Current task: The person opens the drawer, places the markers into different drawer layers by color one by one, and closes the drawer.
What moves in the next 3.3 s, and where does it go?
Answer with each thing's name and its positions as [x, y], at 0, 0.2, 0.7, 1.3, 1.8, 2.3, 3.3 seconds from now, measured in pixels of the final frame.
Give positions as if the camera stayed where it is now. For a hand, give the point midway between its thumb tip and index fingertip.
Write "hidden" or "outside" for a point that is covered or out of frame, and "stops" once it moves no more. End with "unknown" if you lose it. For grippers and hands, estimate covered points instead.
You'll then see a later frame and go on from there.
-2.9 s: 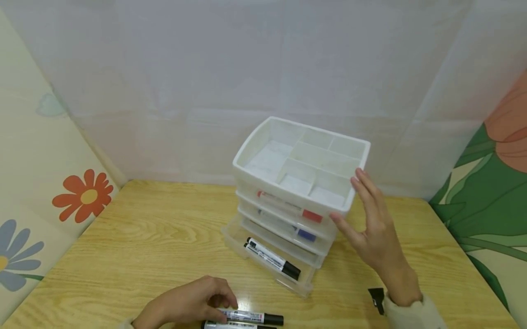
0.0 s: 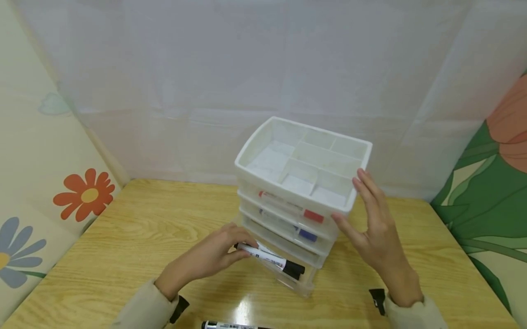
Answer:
white marker with black cap: [270, 259] [272, 255] [276, 249] stops
left hand: [258, 256] [261, 251] [266, 244] [271, 243] [270, 244] [271, 242] [258, 253]

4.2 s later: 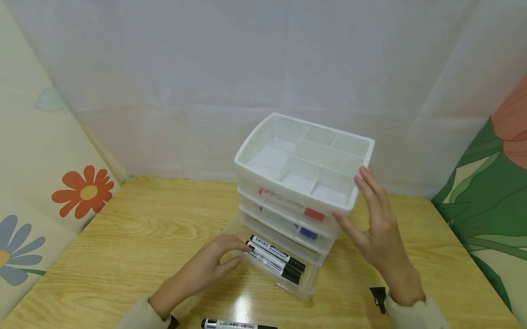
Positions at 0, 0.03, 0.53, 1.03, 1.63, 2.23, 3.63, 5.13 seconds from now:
white marker with black cap: [240, 325] [240, 325] [240, 325] [240, 325] [240, 325] [242, 327] [254, 313] [273, 251]

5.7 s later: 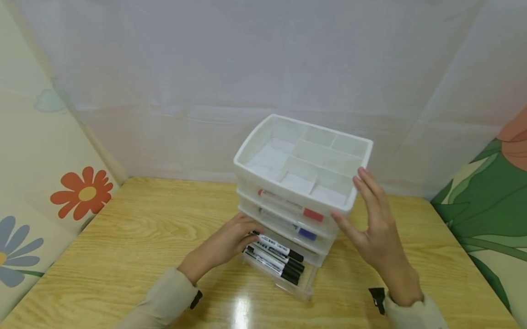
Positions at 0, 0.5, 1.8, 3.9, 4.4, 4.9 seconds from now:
left hand: [268, 239] [270, 239] [269, 243] [253, 292] [250, 307] [248, 319]

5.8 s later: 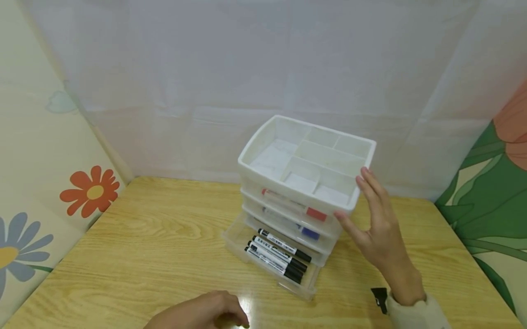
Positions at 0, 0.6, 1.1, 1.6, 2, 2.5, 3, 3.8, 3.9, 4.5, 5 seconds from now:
white marker with black cap and gray end: hidden hidden [255, 325] [267, 315] [278, 289] [279, 267] [281, 255] [286, 246] stops
left hand: outside outside outside [257, 313] [263, 286] [267, 265] [270, 254] [280, 243] stops

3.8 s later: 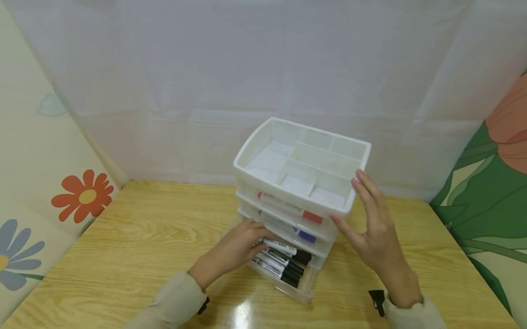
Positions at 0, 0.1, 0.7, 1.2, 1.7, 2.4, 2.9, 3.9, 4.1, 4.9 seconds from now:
left hand: [276, 246] [276, 245] [274, 245] [275, 244] [272, 242] [266, 235] [267, 237] [264, 256] [263, 259] [258, 281]

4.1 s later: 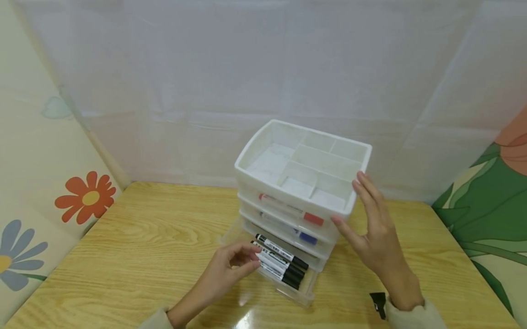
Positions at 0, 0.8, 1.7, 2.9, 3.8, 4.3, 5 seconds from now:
translucent plastic drawer: [268, 270] [268, 270] [268, 270] [273, 263] [280, 251] [282, 245] [282, 244]
left hand: [264, 260] [259, 283] [262, 280] [273, 274] [282, 258] [281, 249] [283, 250]

